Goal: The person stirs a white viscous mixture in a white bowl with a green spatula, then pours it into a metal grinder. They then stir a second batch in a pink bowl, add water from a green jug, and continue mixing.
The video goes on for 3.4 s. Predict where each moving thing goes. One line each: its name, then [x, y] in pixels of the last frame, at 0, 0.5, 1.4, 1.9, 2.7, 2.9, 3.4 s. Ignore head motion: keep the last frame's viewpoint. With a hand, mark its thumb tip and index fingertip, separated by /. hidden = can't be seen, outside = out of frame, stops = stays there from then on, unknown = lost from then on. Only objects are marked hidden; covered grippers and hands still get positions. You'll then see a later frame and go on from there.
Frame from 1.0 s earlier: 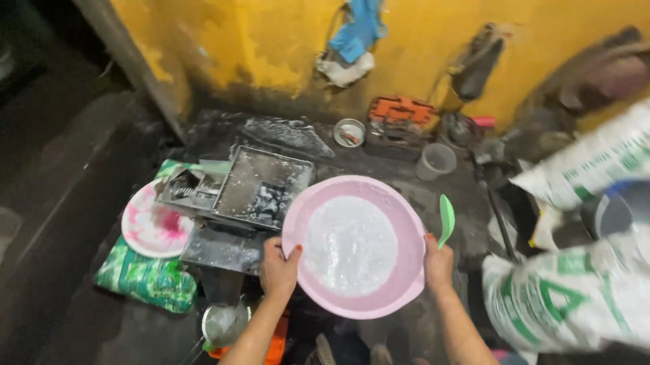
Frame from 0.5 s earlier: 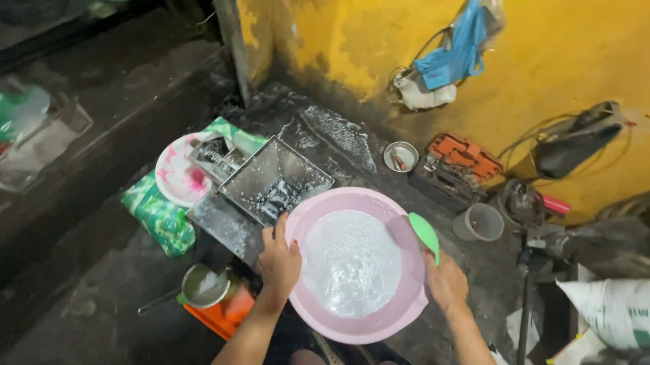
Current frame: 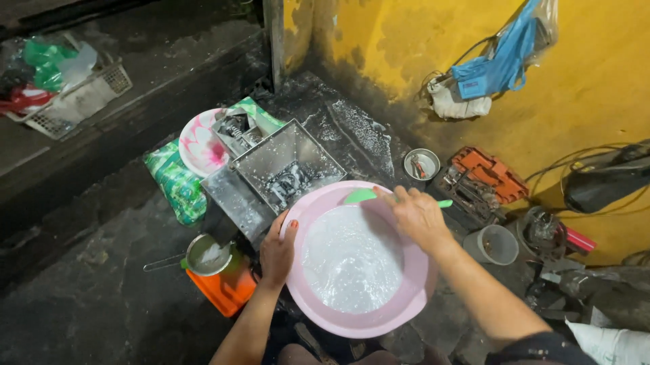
green plastic spatula: [388, 198] [341, 223] [363, 243] [400, 297] [367, 277] [390, 294] [338, 293]
left hand: [296, 220]/[290, 214] [292, 231]/[294, 235] [290, 242]/[288, 247] [290, 244]/[289, 250] [291, 243]/[290, 247] [290, 241]/[288, 248] [291, 237]/[289, 244]
right hand: [398, 210]/[389, 202] [349, 234]/[340, 232] [361, 251]/[368, 256] [376, 295]/[380, 292] [390, 310]/[373, 279] [427, 323]/[395, 294] [337, 309]/[327, 283]

